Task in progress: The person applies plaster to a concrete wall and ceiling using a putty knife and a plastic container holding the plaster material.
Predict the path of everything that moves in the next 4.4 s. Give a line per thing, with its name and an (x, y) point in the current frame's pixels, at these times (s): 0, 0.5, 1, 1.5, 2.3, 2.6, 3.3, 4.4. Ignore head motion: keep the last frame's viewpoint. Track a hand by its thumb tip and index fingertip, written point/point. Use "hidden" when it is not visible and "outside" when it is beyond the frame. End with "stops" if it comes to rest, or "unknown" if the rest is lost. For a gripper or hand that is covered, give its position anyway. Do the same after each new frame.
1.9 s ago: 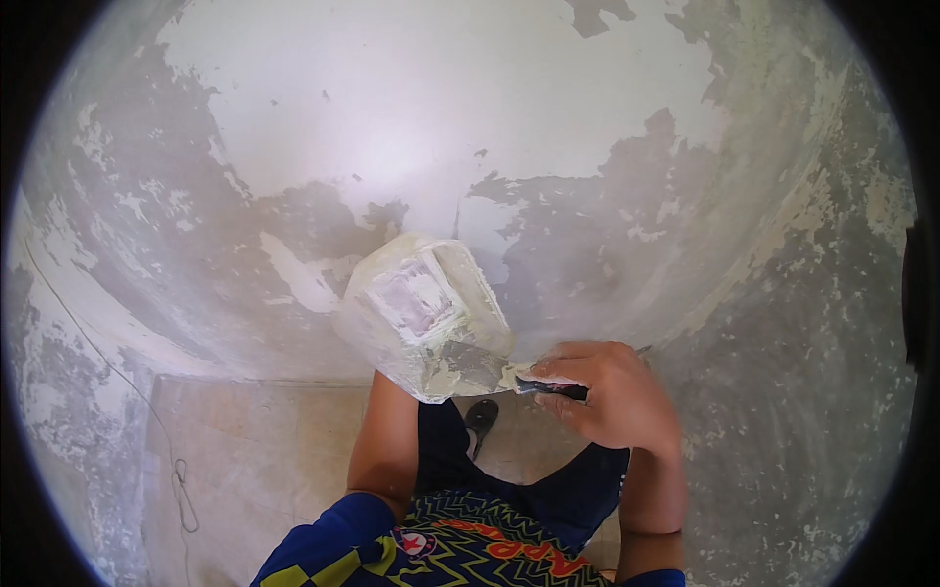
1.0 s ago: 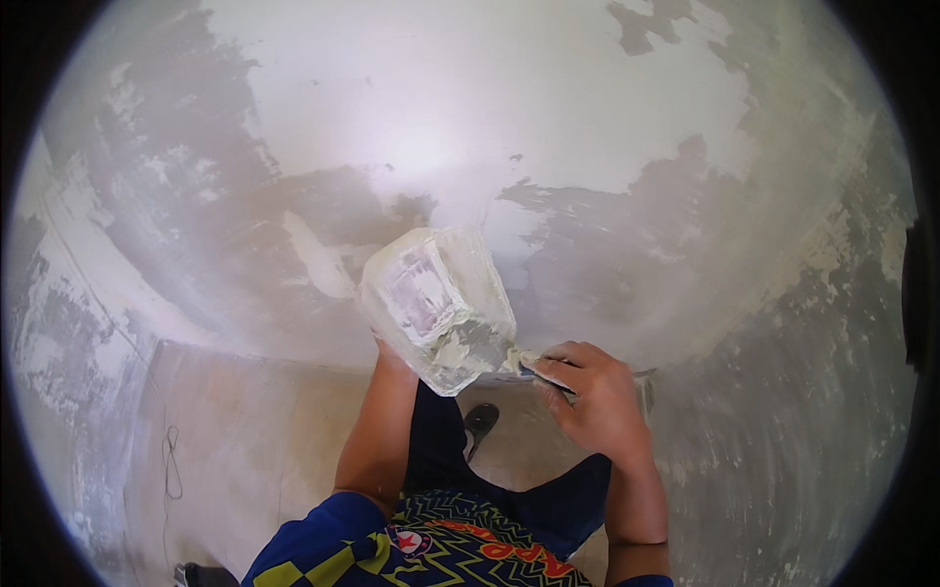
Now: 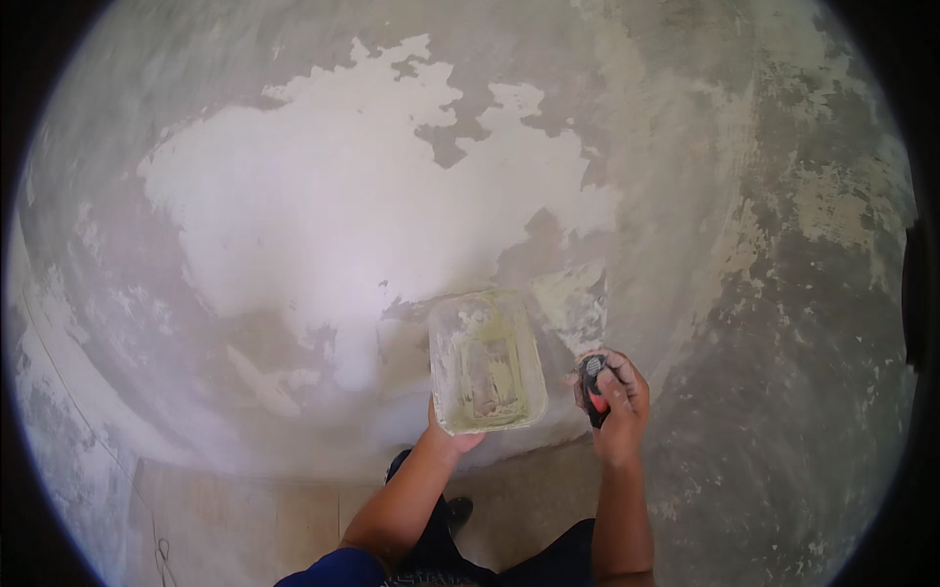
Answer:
translucent plastic plaster container: (486, 361) (459, 342) (444, 342) (450, 345) (455, 331) (456, 339) (446, 345) (435, 343)
putty knife with black and red handle: (586, 346) (610, 210) (589, 221) (611, 133) (535, 149) (610, 169) (627, 220) (610, 132)
left hand: (452, 360)/(490, 349) (414, 339)/(443, 324) (407, 342)/(435, 327) (404, 342)/(433, 325) (411, 330)/(438, 315) (410, 336)/(440, 323) (405, 343)/(434, 331) (391, 334)/(422, 319)
right hand: (602, 373)/(586, 358) (619, 220)/(599, 221) (601, 229)/(590, 247) (617, 173)/(628, 141) (560, 207)/(554, 168) (620, 211)/(627, 177) (619, 268)/(637, 231) (612, 194)/(626, 147)

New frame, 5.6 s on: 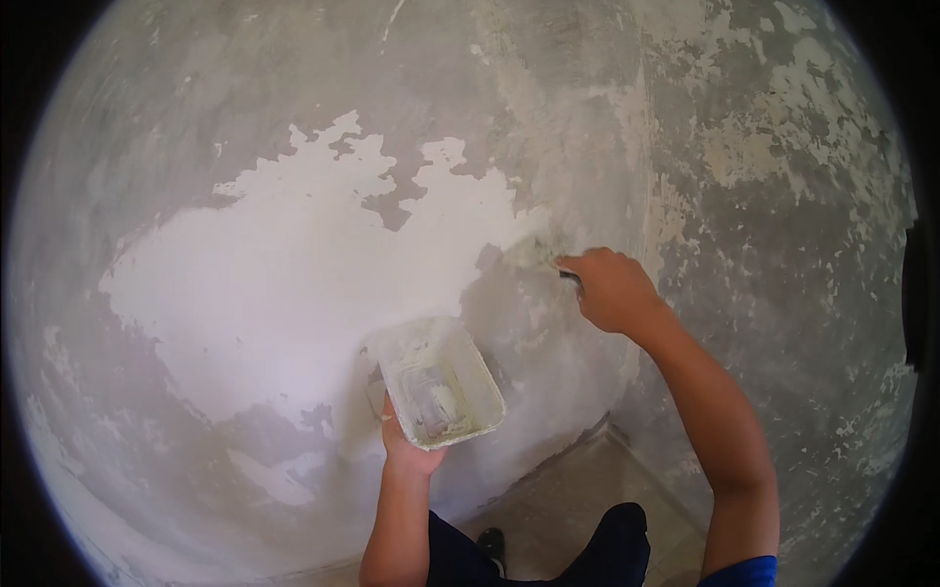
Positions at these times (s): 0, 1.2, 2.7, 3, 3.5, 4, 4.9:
translucent plastic plaster container: (438, 382) (427, 406) (416, 439) (439, 434) (473, 449) (471, 460) (456, 465)
putty knife with black and red handle: (548, 263) (559, 202) (533, 277) (507, 371) (579, 446) (543, 512) (509, 497)
left hand: (396, 386)/(417, 367) (385, 404)/(410, 384) (370, 436)/(393, 418) (395, 429)/(417, 413) (417, 426)/(458, 413) (405, 449)/(452, 419) (392, 468)/(426, 419)
right hand: (588, 285)/(564, 258) (576, 247)/(572, 208) (540, 325)/(547, 287) (523, 413)/(518, 377) (580, 485)/(579, 444) (572, 535)/(566, 509) (538, 523)/(535, 505)

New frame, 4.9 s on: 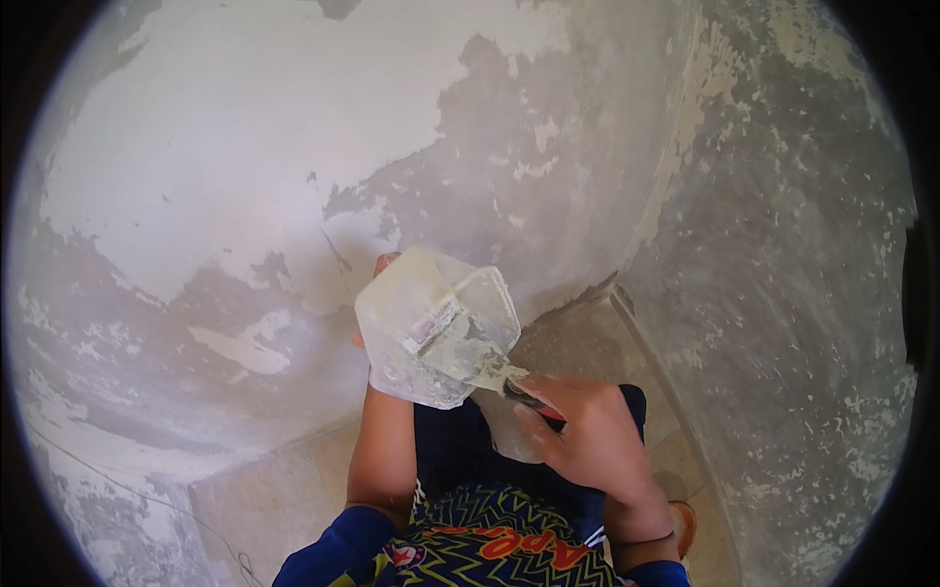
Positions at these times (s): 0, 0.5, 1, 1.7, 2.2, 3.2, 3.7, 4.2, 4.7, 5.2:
translucent plastic plaster container: (433, 323) (433, 308) (429, 287) (439, 262) (435, 274) (458, 294) (443, 287) (482, 287) (452, 296) (433, 292)
putty knife with black and red handle: (495, 374) (490, 361) (548, 342) (604, 224) (557, 232) (591, 234) (569, 187) (631, 211) (616, 158) (601, 166)
left hand: (352, 328)/(398, 260) (352, 308)/(402, 254) (365, 290)/(400, 255) (382, 258)/(415, 229) (378, 269)/(412, 244) (404, 281)/(439, 263) (389, 273)/(426, 250) (430, 270)/(469, 251) (409, 294)/(436, 270) (394, 293)/(423, 266)
right hand: (528, 416)/(527, 390) (515, 402)/(514, 374) (557, 385)/(564, 349) (610, 224)/(590, 228) (542, 254)/(552, 258) (587, 259)/(595, 249) (568, 232)/(581, 205) (633, 231)/(632, 237) (610, 169)/(619, 177) (598, 204)/(609, 179)

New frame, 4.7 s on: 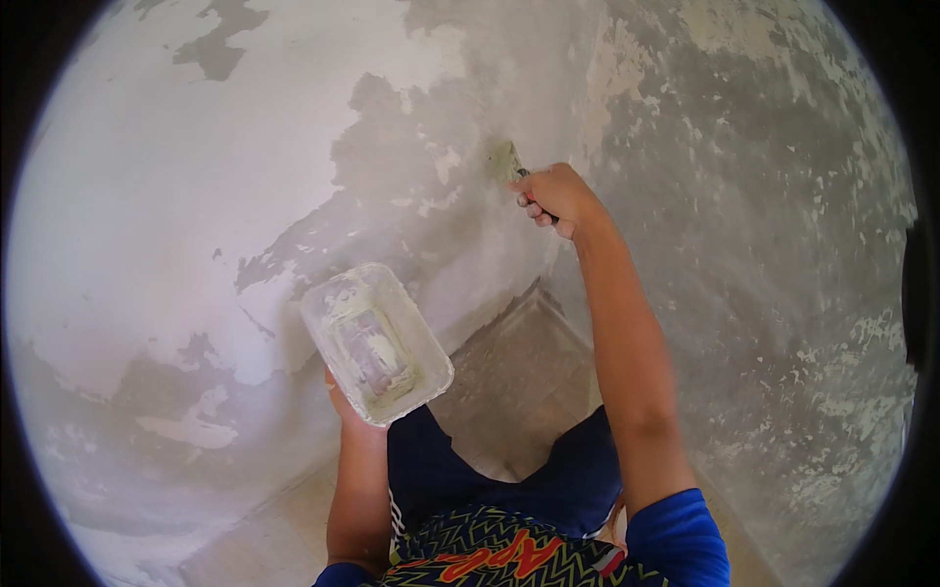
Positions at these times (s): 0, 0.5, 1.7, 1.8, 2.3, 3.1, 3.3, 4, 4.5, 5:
translucent plastic plaster container: (376, 343) (356, 343) (434, 335) (437, 335) (437, 353) (442, 349) (430, 342) (374, 183) outside hidden
putty knife with black and red handle: (519, 176) (505, 183) (547, 353) (546, 362) (539, 390) (535, 385) (526, 374) (590, 188) (796, 62) (767, 77)
left hand: (334, 350)/(355, 321) (319, 351)/(342, 320) (369, 330)/(415, 302) (369, 329)/(418, 300) (374, 343)/(421, 317) (376, 344)/(424, 313) (362, 341)/(410, 308) (212, 210)/(310, 157) unknown
right hand: (513, 188)/(523, 195) (507, 222)/(515, 194) (556, 373)/(548, 389) (556, 381)/(546, 397) (548, 409)/(531, 401) (551, 398)/(524, 398) (540, 389)/(516, 386) (631, 197)/(584, 227) (838, 83)/(796, 95) (815, 97)/(745, 91)

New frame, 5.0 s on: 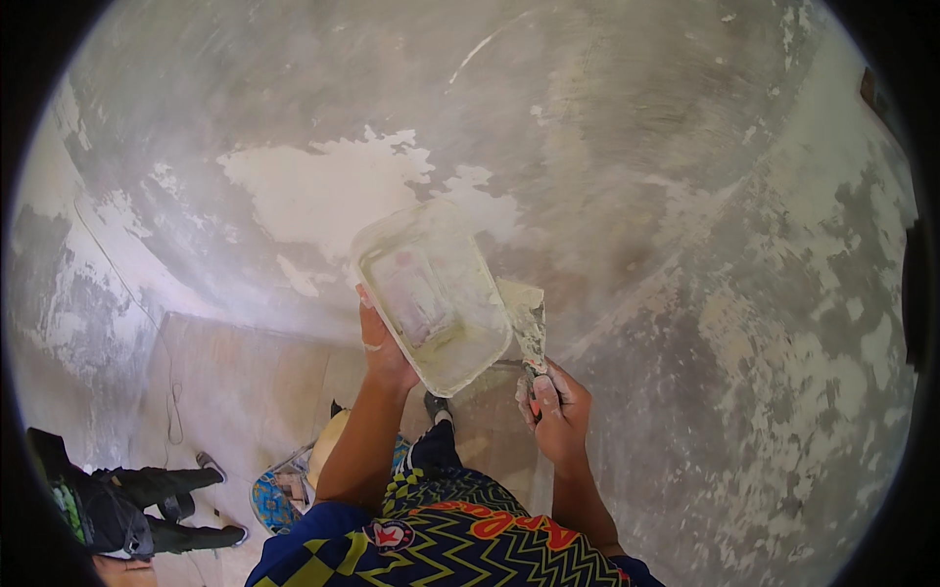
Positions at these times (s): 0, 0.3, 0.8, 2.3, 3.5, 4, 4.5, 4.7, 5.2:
translucent plastic plaster container: (432, 298) (456, 284) (485, 294) (532, 329) (571, 298) (586, 331) (584, 318) (601, 255) (605, 170)
putty knife with black and red handle: (533, 357) (549, 361) (565, 386) (591, 391) (631, 422) (643, 419) (704, 387) (740, 347) (756, 234)
left hand: (354, 288)/(408, 254) (378, 269)/(433, 238) (408, 267)/(463, 245) (495, 311)/(514, 286) (513, 272)/(552, 246) (547, 319)/(574, 282) (538, 268)/(586, 273) (548, 203)/(594, 210) (554, 116)/(594, 135)
right hand: (542, 376)/(527, 353) (553, 382)/(540, 358) (566, 406)/(556, 383) (590, 403)/(586, 387) (624, 470)/(647, 441) (624, 462)/(647, 443) (684, 426)/(703, 408) (715, 370)/(724, 355) (752, 257)/(750, 241)

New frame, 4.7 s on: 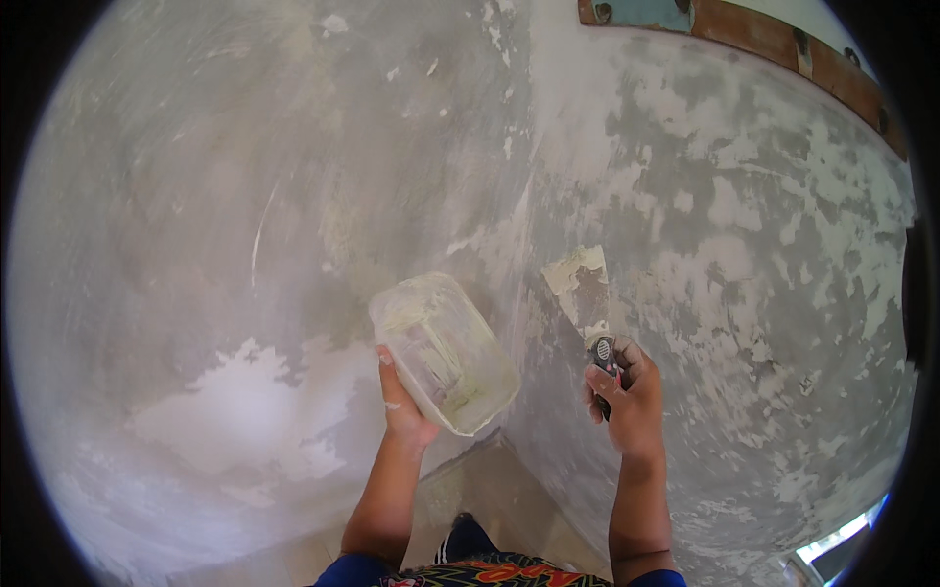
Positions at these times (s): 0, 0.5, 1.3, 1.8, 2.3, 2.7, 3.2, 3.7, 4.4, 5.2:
translucent plastic plaster container: (444, 354) (405, 287) (396, 303) (422, 295) (415, 300) (402, 308) (436, 309) (426, 312) (422, 313) (414, 379)
putty knife with black and red handle: (596, 335) (555, 235) (482, 245) (534, 211) (482, 271) (526, 197) (504, 243) (491, 253) (504, 261) (479, 384)
left hand: (377, 348)/(418, 322) (341, 276)/(384, 260) (338, 290)/(372, 277) (368, 277)/(403, 266) (363, 282)/(391, 269) (349, 291)/(375, 277) (383, 293)/(415, 283) (378, 294)/(408, 282) (372, 294)/(405, 283) (358, 387)/(381, 360)
right hand: (587, 368)/(589, 349) (563, 257)/(555, 243) (465, 277)/(482, 254) (532, 237)/(543, 220) (498, 304)/(497, 273) (527, 228)/(535, 206) (521, 274)/(515, 243) (505, 290)/(500, 260) (507, 294)/(511, 266) (498, 381)/(496, 396)

